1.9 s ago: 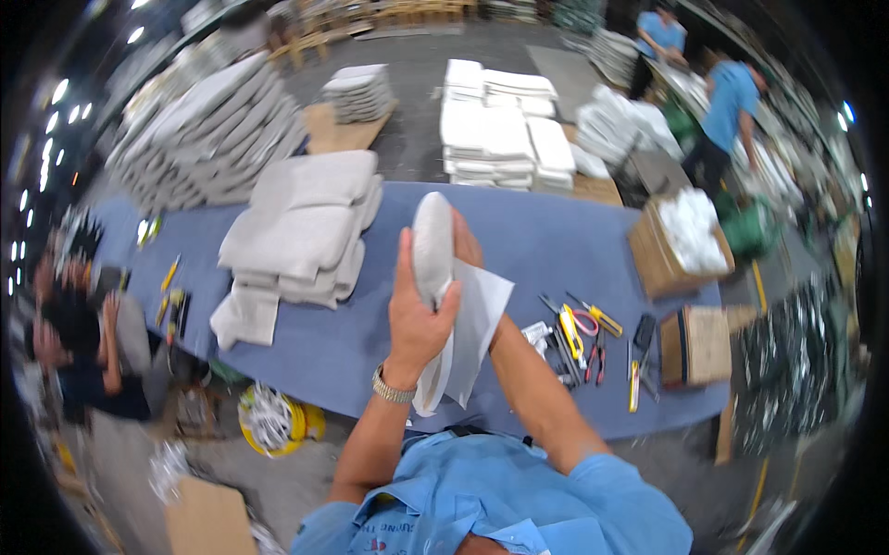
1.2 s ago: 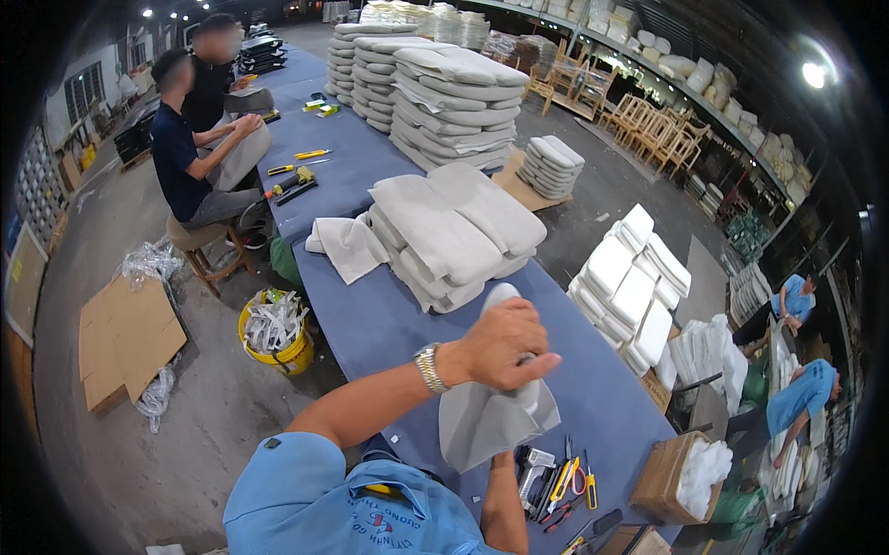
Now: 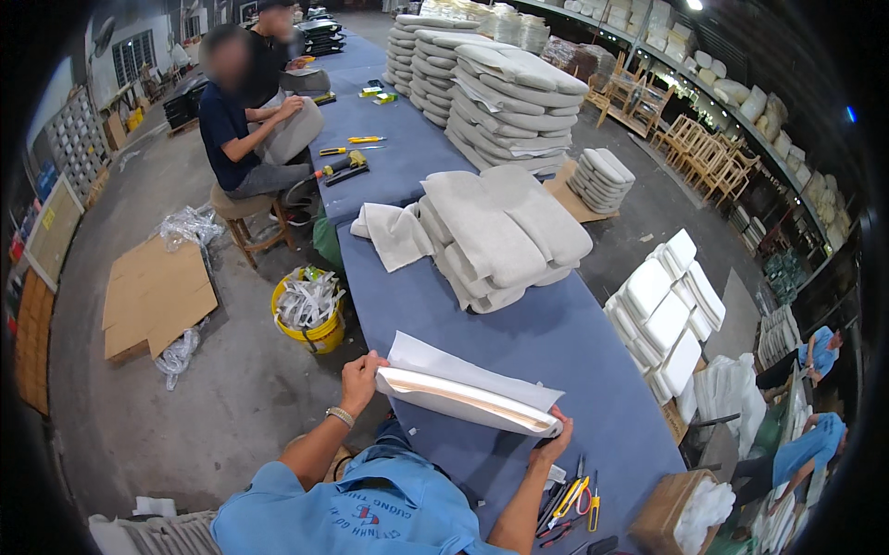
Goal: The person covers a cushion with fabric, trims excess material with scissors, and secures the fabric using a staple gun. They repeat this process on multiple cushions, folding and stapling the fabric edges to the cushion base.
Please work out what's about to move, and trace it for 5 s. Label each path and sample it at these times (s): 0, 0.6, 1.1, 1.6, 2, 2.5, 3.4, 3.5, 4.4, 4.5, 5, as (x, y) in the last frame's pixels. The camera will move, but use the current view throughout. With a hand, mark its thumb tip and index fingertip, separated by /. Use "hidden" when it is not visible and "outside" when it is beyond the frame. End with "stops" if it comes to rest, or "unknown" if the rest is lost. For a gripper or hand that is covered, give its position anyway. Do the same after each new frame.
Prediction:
grey fabric-covered cushion: (468, 395) (492, 383) (467, 381) (535, 341) (508, 361) (521, 337) (523, 351) (527, 354) (551, 392) (556, 390) (555, 384)
left hand: (374, 351)/(385, 364) (415, 313)/(420, 330) (409, 315)/(416, 331) (476, 300)/(492, 312) (578, 335)/(578, 338) (571, 305)/(548, 300) (635, 325)/(608, 332) (642, 322)/(617, 334) (583, 370)/(597, 369) (588, 369)/(597, 370) (572, 375)/(577, 377)
right hand: (573, 420)/(555, 412) (575, 435)/(564, 427) (568, 434)/(549, 418) (625, 329)/(586, 327) (550, 377)/(530, 385) (584, 336)/(584, 334) (564, 350)/(587, 347) (576, 354)/(592, 351) (595, 372)/(589, 383) (598, 368)/(590, 380) (558, 378)/(561, 389)

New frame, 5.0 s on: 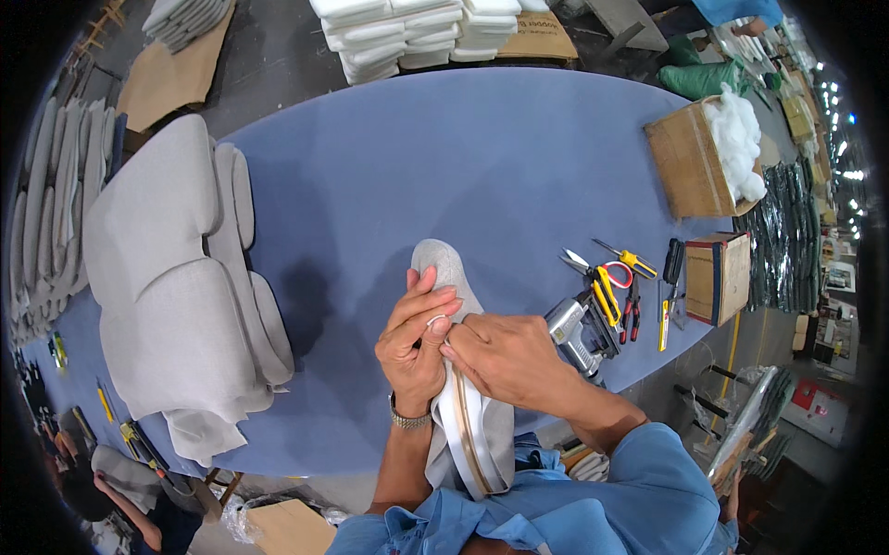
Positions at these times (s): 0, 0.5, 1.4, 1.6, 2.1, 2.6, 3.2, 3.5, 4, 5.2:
grey fabric-covered cushion: (456, 372) (439, 390) (481, 361) (478, 361) (469, 355) (461, 342) (449, 344) (480, 363) (460, 371) (348, 445)
silver pneumatic staple gun: (579, 333) (579, 333) (595, 313) (570, 330) (541, 331) (528, 298) (537, 303) (525, 281) (548, 365) (540, 355)
left hand: (446, 311)/(455, 299) (431, 256)/(450, 227) (478, 284)/(466, 224) (478, 290)/(466, 225) (472, 302)/(466, 225) (478, 300)/(463, 224) (489, 308)/(447, 210) (481, 295)/(445, 206) (471, 207)/(452, 204) (277, 482)/(296, 478)
right hand: (445, 351)/(467, 348) (429, 358)/(452, 355) (576, 343)/(575, 281) (564, 352)/(542, 272) (551, 366)/(511, 272) (531, 330)/(495, 252) (534, 333)/(508, 250) (535, 315)/(500, 244) (527, 351)/(534, 314) (445, 381)/(437, 363)

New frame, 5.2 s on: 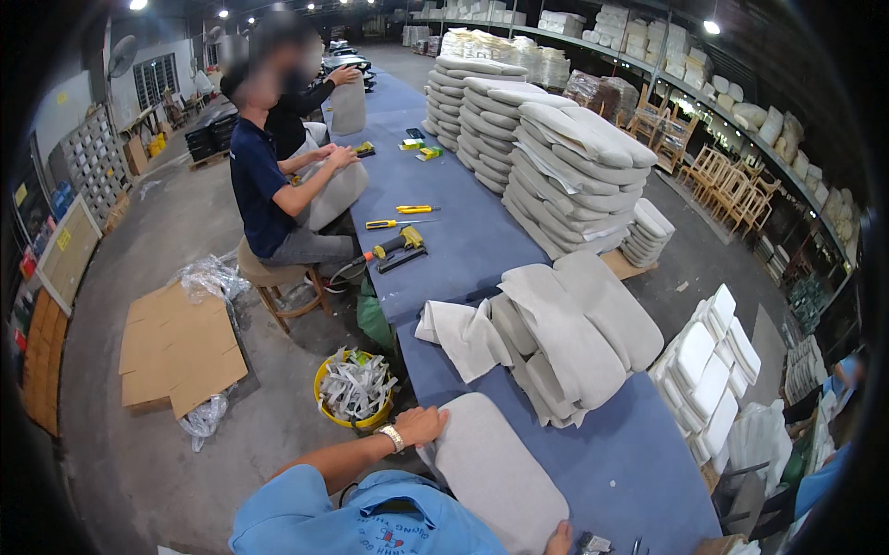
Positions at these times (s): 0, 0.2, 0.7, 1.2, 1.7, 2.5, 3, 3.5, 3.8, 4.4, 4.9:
grey fabric-covered cushion: (497, 472) (536, 485) (569, 502) (595, 511) (592, 514) (605, 519) (611, 508) (613, 511) (617, 506) (610, 518) (621, 521)
left hand: (450, 412)/(433, 426) (459, 429)/(445, 455) (489, 472)/(480, 482) (533, 523)/(565, 490) (571, 539)/(567, 507) (654, 467)/(638, 475) (651, 462)/(648, 464) (648, 465)/(646, 465) (638, 474)/(639, 474) (660, 477)/(660, 480) (658, 488)/(666, 474)
right hand: (570, 517)/(566, 511) (633, 511)/(633, 498) (695, 475)/(676, 473) (695, 480)/(688, 468) (641, 478)/(655, 469) (656, 479)/(658, 473) (651, 470)/(659, 466) (651, 471)/(651, 472) (647, 474)/(644, 478) (646, 490)/(648, 490) outside

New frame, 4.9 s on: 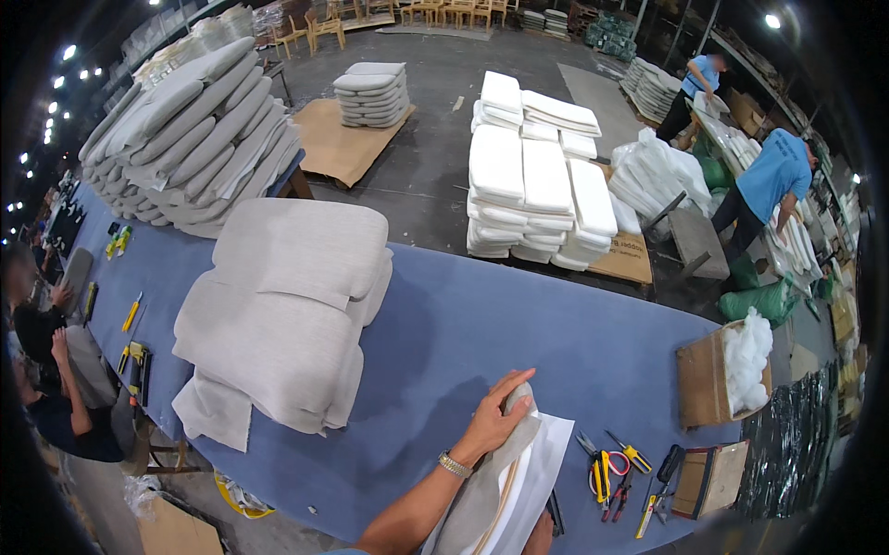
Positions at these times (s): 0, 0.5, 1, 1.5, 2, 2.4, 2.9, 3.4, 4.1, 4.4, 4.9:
grey fabric-covered cushion: (507, 479) (508, 481) (511, 476) (501, 487) (494, 488) (504, 489) (502, 530) outside (347, 508) (389, 479) (393, 484)
silver pneumatic staple gun: (554, 515) (613, 460) (573, 429) (537, 417) (532, 416) (547, 417) (516, 499) (504, 518) stops
left hand: (530, 401)/(531, 371) (524, 418)/(522, 377) (526, 429)/(529, 376) (512, 370)/(522, 384) (519, 362)/(514, 395) (527, 359)/(527, 385) (539, 490)/(512, 498) outside (296, 548)/(285, 509) (324, 545)/(314, 510) (332, 553)/(324, 511)
right hand: (518, 520)/(525, 506) (584, 482)/(595, 455) (569, 456)/(562, 407) (548, 441)/(531, 401) (540, 437)/(528, 397) (546, 440)/(541, 395) (502, 494)/(524, 469) (545, 513)/(521, 470) (427, 496)/(424, 488) (417, 483)/(417, 483) (449, 456)/(453, 458)

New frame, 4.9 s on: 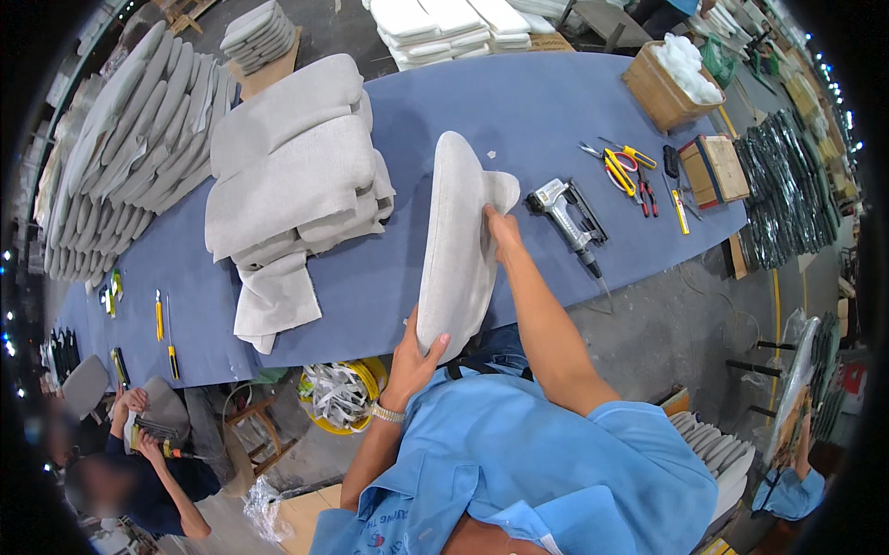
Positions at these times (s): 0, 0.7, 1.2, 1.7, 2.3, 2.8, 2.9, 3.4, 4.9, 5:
grey fabric-covered cushion: (460, 247) (454, 258) (467, 236) (459, 239) (445, 219) (484, 190) (484, 185) (462, 174) (517, 184) (517, 186)
left hand: (448, 337)/(417, 304) (460, 143)/(427, 132) (458, 304)/(414, 269) (442, 330)/(404, 297) (382, 116)/(399, 115) (447, 58)/(453, 73) (436, 55)/(447, 72) (367, 62)/(385, 85) (496, 274)/(468, 256) (493, 274)/(466, 256)
right hand: (490, 207)/(494, 219) (489, 211)/(488, 232) (498, 207)/(497, 228) (502, 213)/(496, 212) (537, 246)/(539, 236) (525, 204)/(527, 174) (533, 185)/(529, 169) (528, 163)/(530, 144) (512, 261)/(510, 254) (517, 269)/(515, 263)

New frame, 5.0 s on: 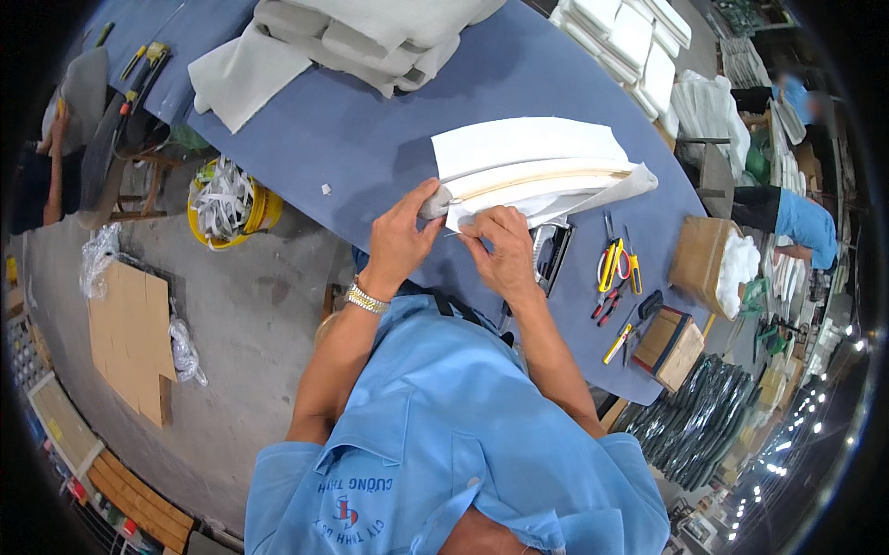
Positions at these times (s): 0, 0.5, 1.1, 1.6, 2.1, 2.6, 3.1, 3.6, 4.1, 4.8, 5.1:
grey fabric-covered cushion: (539, 173) (531, 184) (556, 181) (507, 109) (509, 77) (493, 93) (534, 98) (541, 106) (549, 124) (536, 126) (516, 125)
red and white handled scissors: (615, 255) (615, 255) (615, 255) (615, 255) (608, 249) (621, 236) (577, 183) (589, 178) (596, 175) (584, 181) (566, 176)
yellow and black utility knife: (608, 268) (608, 268) (608, 268) (614, 263) (574, 279) (574, 279) (574, 279) (574, 279) (574, 279) (574, 279) hidden
left hand: (439, 218)/(435, 178) (442, 231)/(441, 192) (400, 187)/(426, 147) outside (424, 10)/outside (416, 45)/outside (457, 53)/outside (456, 67)/outside (466, 76)/outside (442, 83)/outside (424, 90)/(465, 15)
right hand: (463, 235)/(468, 228) (463, 221)/(470, 213) (458, 196)/(467, 193) (590, 274)/(607, 273) (591, 273)/(614, 263) (601, 246)/(616, 229) (534, 221)/(522, 166) (552, 208)/(534, 155) (560, 207)/(537, 153) (533, 209)/(526, 183) (525, 206)/(505, 186)

